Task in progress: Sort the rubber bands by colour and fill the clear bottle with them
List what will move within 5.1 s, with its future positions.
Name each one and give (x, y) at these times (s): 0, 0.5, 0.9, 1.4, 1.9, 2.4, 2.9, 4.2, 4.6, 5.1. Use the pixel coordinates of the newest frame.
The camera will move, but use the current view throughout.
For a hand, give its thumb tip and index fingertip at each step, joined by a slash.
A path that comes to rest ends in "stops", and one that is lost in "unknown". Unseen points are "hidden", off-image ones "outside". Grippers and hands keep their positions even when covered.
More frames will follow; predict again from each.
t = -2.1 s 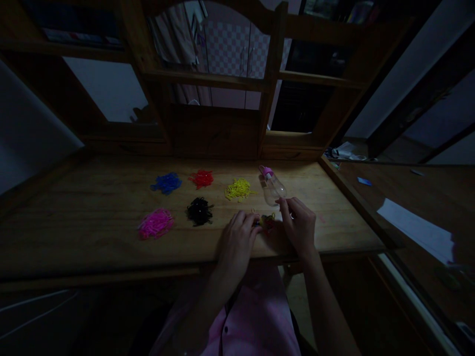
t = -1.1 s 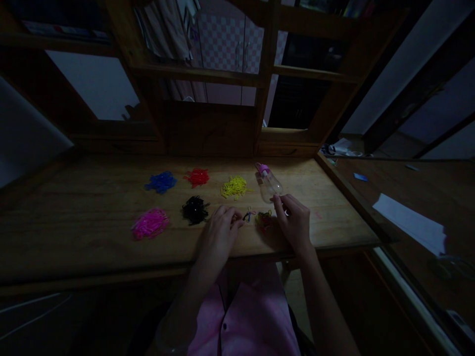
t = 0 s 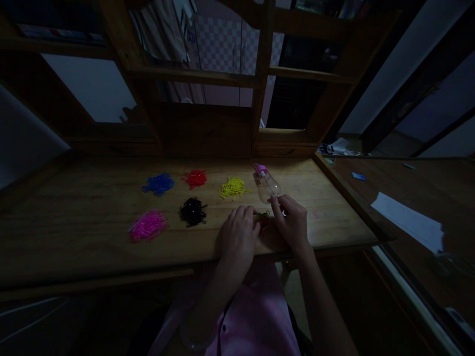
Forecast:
yellow rubber band: hidden hidden hidden hidden (183, 211) (189, 207) hidden (194, 209) stops
left hand: (256, 223)/(257, 217) (255, 224)/(260, 219) (248, 224)/(253, 218) (233, 218)/(240, 210) (185, 214)/(189, 210) (188, 207)/(194, 199) (206, 202)/(208, 199) (259, 222)/(262, 212) (257, 220)/(262, 217) (252, 218)/(258, 216)
right hand: (274, 200)/(270, 206) (274, 200)/(270, 207) (274, 200)/(270, 207) (274, 201)/(270, 207) (273, 201)/(268, 206) (273, 201)/(268, 206) (278, 199)/(273, 205) (284, 196)/(278, 205) stops

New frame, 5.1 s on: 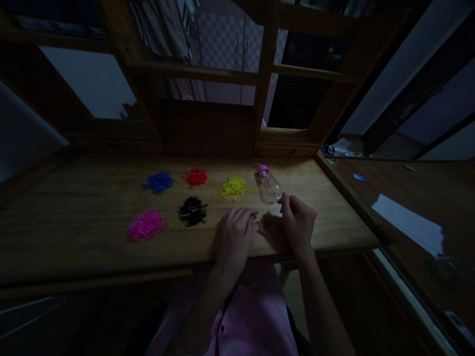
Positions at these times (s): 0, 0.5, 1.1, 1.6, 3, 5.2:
left hand: (253, 218)/(259, 216) (246, 219)/(249, 216) (251, 224)/(254, 216) (249, 224)/(250, 217) (261, 224)/(261, 221) unknown

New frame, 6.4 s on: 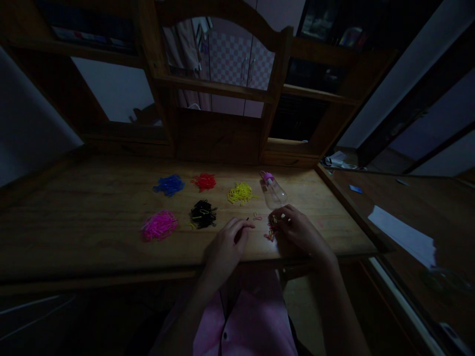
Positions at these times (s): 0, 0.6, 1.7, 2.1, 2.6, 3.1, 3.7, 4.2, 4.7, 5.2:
small bunch of yellow rubber bands: hidden hidden hidden hidden (268, 217) (260, 221) (251, 225) (253, 227) stops
right hand: (281, 221)/(274, 219) (279, 226)/(281, 227) (276, 223)/(275, 221) (279, 219)/(280, 217) (270, 218)/(274, 216) (258, 225)/(259, 222) (256, 226)/(254, 222) (258, 226)/(256, 225) stops

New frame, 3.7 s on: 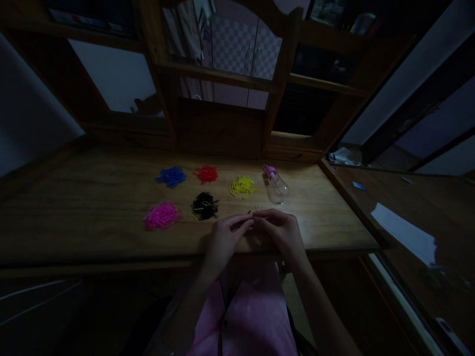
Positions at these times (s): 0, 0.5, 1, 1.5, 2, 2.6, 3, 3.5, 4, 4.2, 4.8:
right hand: (258, 219)/(256, 215) (260, 219)/(258, 218) (264, 218)/(261, 215) (261, 220)/(260, 218) (257, 227)/(255, 220) (258, 224)/(256, 225) (260, 223)/(260, 219) (260, 226)/(258, 222) (260, 224)/(259, 219) (258, 226)/(259, 220) (258, 226)/(257, 224)

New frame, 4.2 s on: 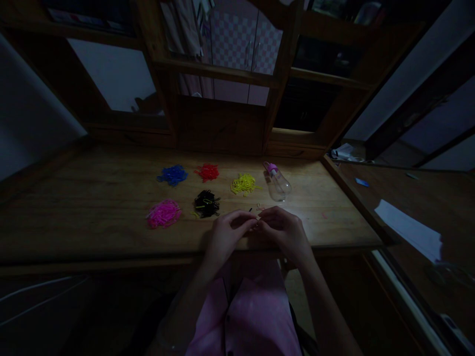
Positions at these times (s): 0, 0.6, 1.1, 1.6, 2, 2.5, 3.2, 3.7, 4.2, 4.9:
small bunch of yellow rubber bands: (258, 218) (257, 219) (249, 183) hidden hidden hidden hidden hidden hidden hidden
pink rubber band: hidden hidden hidden hidden hidden (278, 212) hidden hidden hidden (249, 203)
left hand: (257, 221)/(257, 219) (259, 222)/(253, 220) (258, 222)/(253, 220) (259, 222)/(251, 225) (259, 222)/(252, 225) (259, 223)/(252, 225) (258, 222)/(252, 225) (258, 222)/(252, 225) (258, 222)/(252, 225) (253, 213)/(254, 204)
right hand: (260, 223)/(260, 218) (260, 224)/(259, 221) (255, 183)/(250, 182) (270, 204)/(265, 201) (269, 210)/(260, 203) (285, 212)/(280, 216) (277, 213)/(273, 210) (278, 213)/(273, 209) (277, 212)/(270, 209) (251, 205)/(253, 202)

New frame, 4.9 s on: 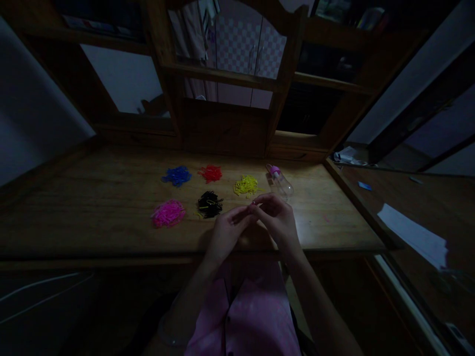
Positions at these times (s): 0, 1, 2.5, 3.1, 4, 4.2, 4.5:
yellow rubber band: (211, 204) (211, 204) hidden hidden (209, 201) (207, 196) (240, 186)
pink rubber band: (252, 205) (167, 206) hidden hidden hidden hidden hidden
left hand: (256, 214)/(257, 206) (168, 208)/(170, 203) (208, 206)/(209, 207) (207, 199)/(209, 200) (209, 200)/(209, 203) (211, 195)/(210, 199) (241, 184)/(242, 188)
right hand: (254, 207)/(256, 204) (292, 200)/(287, 194) (284, 208)/(278, 201) stops

